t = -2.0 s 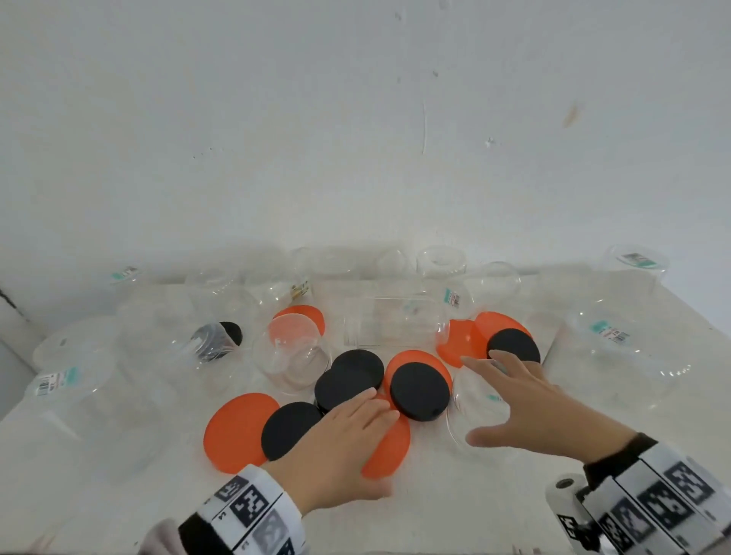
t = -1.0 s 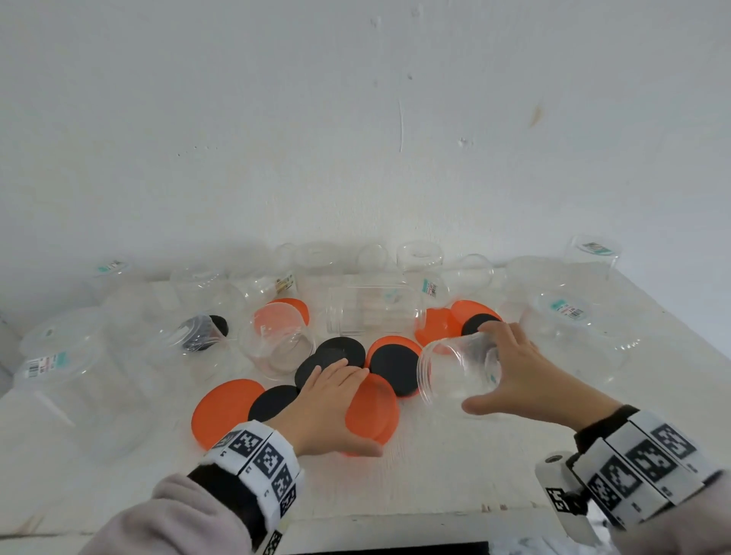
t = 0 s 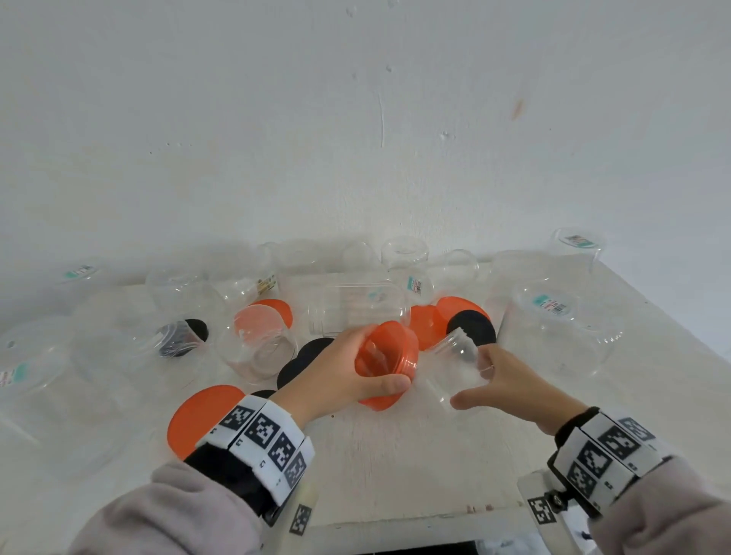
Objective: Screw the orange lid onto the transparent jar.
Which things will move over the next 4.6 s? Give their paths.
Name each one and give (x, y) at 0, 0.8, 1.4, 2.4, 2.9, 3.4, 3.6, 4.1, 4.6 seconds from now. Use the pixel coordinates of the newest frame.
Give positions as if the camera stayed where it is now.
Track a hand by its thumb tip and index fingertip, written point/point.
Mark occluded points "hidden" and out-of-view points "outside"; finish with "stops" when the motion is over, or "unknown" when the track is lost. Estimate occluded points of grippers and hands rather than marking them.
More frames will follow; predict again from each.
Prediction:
orange lid: (387, 364) (459, 354) (461, 360) (455, 363) stops
short wide transparent jar: (450, 368) (454, 389) (455, 393) (446, 395) stops
left hand: (412, 380)/(398, 331) (480, 384)/(446, 313) (476, 400)/(429, 312) (451, 412)/(425, 345) stops
right hand: (452, 403)/(473, 370) (460, 419)/(462, 352) (469, 417)/(472, 334) (444, 395)/(420, 337) (441, 395)/(420, 334) (449, 400)/(421, 335) (430, 385)/(440, 332) (431, 378)/(436, 330) (427, 379)/(438, 332)

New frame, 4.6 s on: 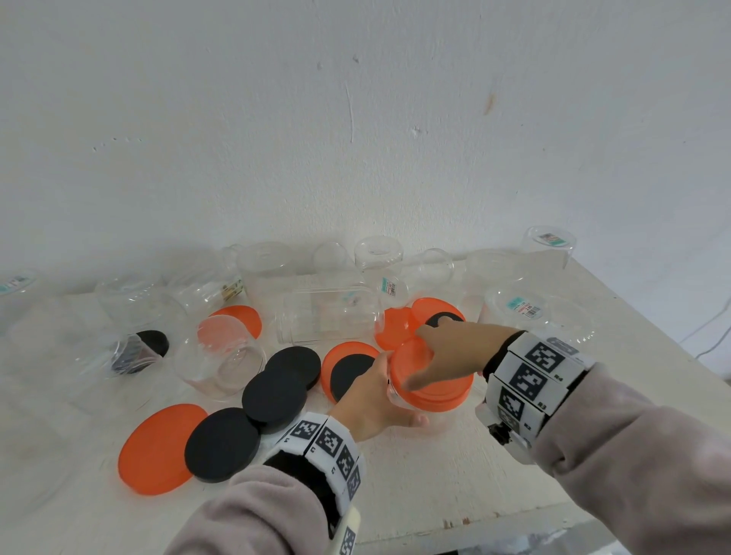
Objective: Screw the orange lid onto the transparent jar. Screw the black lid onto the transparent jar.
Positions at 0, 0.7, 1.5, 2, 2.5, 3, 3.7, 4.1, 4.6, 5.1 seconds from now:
orange lid: (431, 373) (431, 375) (431, 377) (431, 376) (429, 377) (430, 378) (420, 373) (416, 367) (338, 279) (314, 249)
short wide transparent jar: (425, 404) (424, 404) (424, 406) (424, 407) (424, 407) (424, 407) (417, 402) (412, 394) (356, 313) (338, 281)
left hand: (428, 420)/(397, 349) (426, 422)/(396, 350) (428, 422)/(399, 350) (428, 421)/(398, 349) (428, 422)/(399, 349) (429, 423)/(401, 351) (430, 421)/(391, 333) (426, 417)/(397, 337) (356, 340)/(328, 276) (337, 306)/(302, 253)
right hand: (401, 390)/(413, 338) (413, 404)/(406, 334) (401, 409)/(412, 342) (395, 405)/(406, 341) (403, 410)/(407, 338) (417, 420)/(395, 338) (392, 380)/(406, 331) (384, 284)/(394, 259) (393, 266)/(400, 242) (399, 295)/(382, 269)

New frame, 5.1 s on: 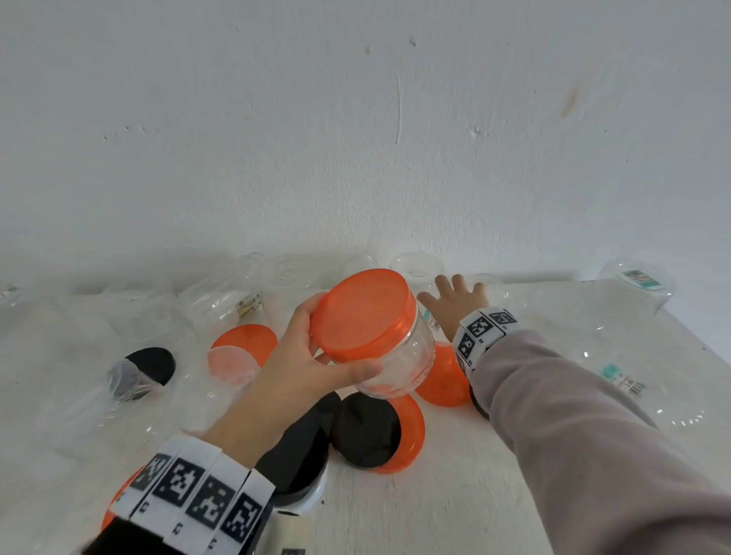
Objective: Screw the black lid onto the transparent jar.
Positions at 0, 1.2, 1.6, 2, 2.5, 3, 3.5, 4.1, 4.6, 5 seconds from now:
orange lid: (363, 314) (458, 270) (483, 279) (478, 294) stops
short wide transparent jar: (391, 355) (461, 309) (487, 312) (484, 320) (476, 327) stops
tall transparent jar: (464, 304) (597, 233) (612, 255) (593, 264) (599, 252) (571, 288) (556, 336) (469, 390) (452, 397) (466, 412)
black lid: (508, 386) (508, 386) (508, 386) (508, 386) (519, 404) (514, 423) (477, 390) (395, 383) (421, 395) (453, 408)
left hand: (382, 373)/(337, 290) (488, 308)/(426, 253) (500, 316)/(451, 255) (498, 327)/(463, 280) (492, 436)/(510, 358) (492, 447)/(504, 366) (499, 411)/(476, 372) (405, 358)/(394, 365) (440, 382)/(413, 351) (476, 417)/(440, 381)
right hand: (441, 330)/(422, 295) (617, 231)/(673, 194) (659, 241)/(663, 228) (636, 251)/(651, 264) (674, 225)/(644, 257) (641, 274)/(621, 308) (586, 365)/(528, 351) (467, 421)/(472, 408) (454, 485)/(463, 387) (465, 479)/(477, 381)

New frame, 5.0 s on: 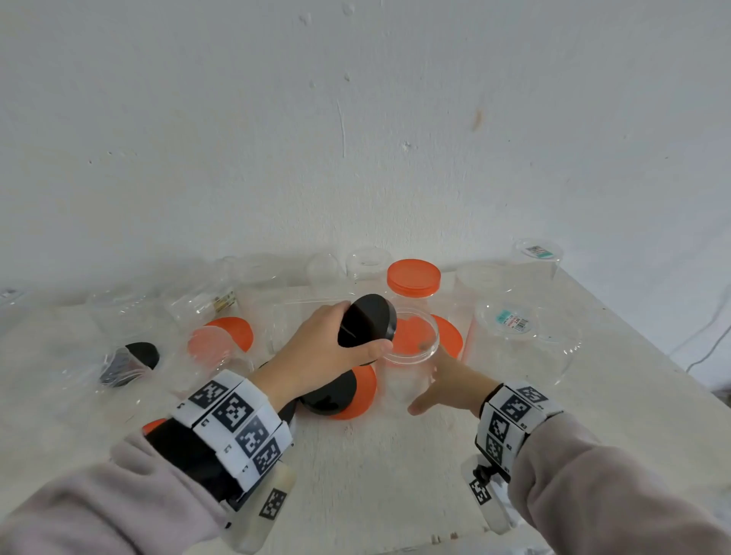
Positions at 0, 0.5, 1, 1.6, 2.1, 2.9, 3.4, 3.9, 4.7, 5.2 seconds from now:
black lid: (368, 325) (405, 317) (417, 323) (412, 322) (409, 326) stops
left hand: (394, 343)/(374, 327) (428, 341)/(396, 290) (437, 342)/(406, 288) (427, 372)/(401, 315) stops
right hand: (406, 412)/(417, 342) (393, 381)/(408, 313) (394, 380)/(411, 312) (403, 338)/(398, 280) (396, 353)/(384, 307) (380, 345)/(393, 316) (382, 346)/(377, 308) (386, 347)/(390, 312) (392, 351)/(383, 304) (401, 355)/(378, 309)

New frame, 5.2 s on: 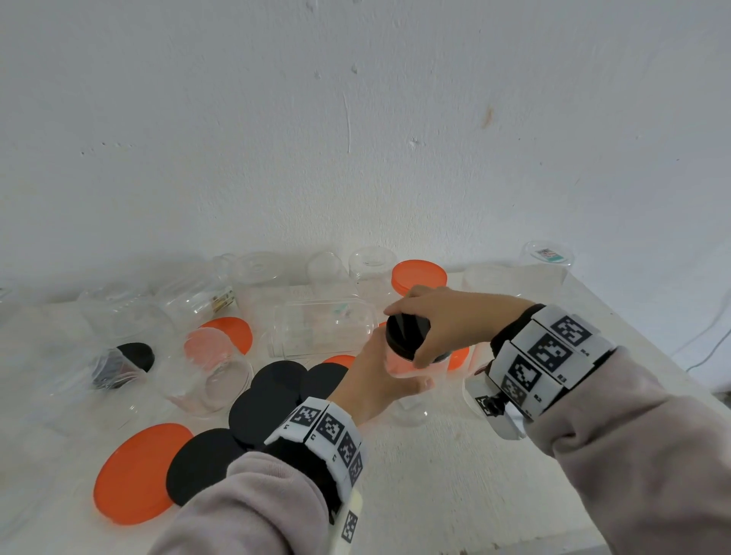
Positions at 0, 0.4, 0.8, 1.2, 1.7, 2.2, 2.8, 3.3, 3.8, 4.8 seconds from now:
tall transparent jar: (412, 378) (412, 377) (412, 378) (412, 378) (412, 378) (412, 378) (413, 380) (418, 381) (455, 358) (586, 280)
black lid: (418, 336) (418, 336) (417, 334) (418, 335) (418, 334) (417, 336) (417, 334) (424, 335) (501, 313) (605, 251)
left hand: (433, 378)/(408, 322) (433, 379)/(409, 324) (431, 381)/(416, 328) (433, 378)/(413, 329) (432, 379)/(407, 326) (431, 381)/(412, 325) (432, 382)/(413, 324) (380, 401)/(375, 357) (366, 402)/(364, 364) (365, 405)/(366, 370)
right hand: (410, 364)/(385, 313) (405, 367)/(386, 311) (395, 362)/(395, 308) (382, 348)/(417, 318) (386, 348)/(406, 316) (390, 358)/(396, 313) (385, 344)/(409, 316) (386, 344)/(410, 302) (450, 343)/(448, 279) (586, 259)/(620, 244)

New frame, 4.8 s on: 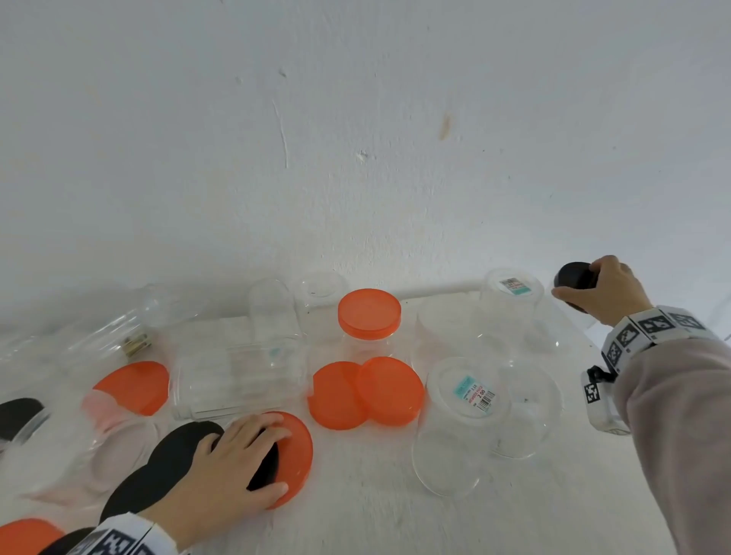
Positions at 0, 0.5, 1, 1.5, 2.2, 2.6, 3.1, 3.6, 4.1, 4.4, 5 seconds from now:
tall transparent jar: (559, 315) (548, 314) (553, 331) stops
black lid: (578, 283) (561, 275) (567, 292) stops
tall transparent jar: (460, 426) (460, 426) (460, 426) (405, 447) (321, 446) (325, 457) (323, 448) (333, 451) (332, 477) (331, 490) (328, 490)
black lid: (251, 463) (251, 463) (251, 463) (216, 481) (170, 442) (197, 423) (227, 404) (250, 417) (310, 411) (344, 421) (334, 425)
left hand: (281, 490)/(296, 432) (288, 482)/(295, 432) (285, 489)/(287, 422) (253, 505)/(259, 439) (201, 399)/(212, 393) (217, 380)/(233, 381) (249, 370)/(254, 372) (272, 401)/(284, 387) (350, 430)/(338, 384) (386, 458)/(363, 370) (349, 445)/(325, 354)
right hand: (557, 291)/(596, 273) (564, 287)/(571, 288) (427, 378)/(432, 329) (417, 459)/(415, 369) (359, 448)/(375, 466) (333, 504)/(347, 470) (326, 518)/(341, 464) (340, 543)/(342, 417) (326, 504)/(341, 392) (323, 505)/(339, 396) (350, 512)/(355, 387)

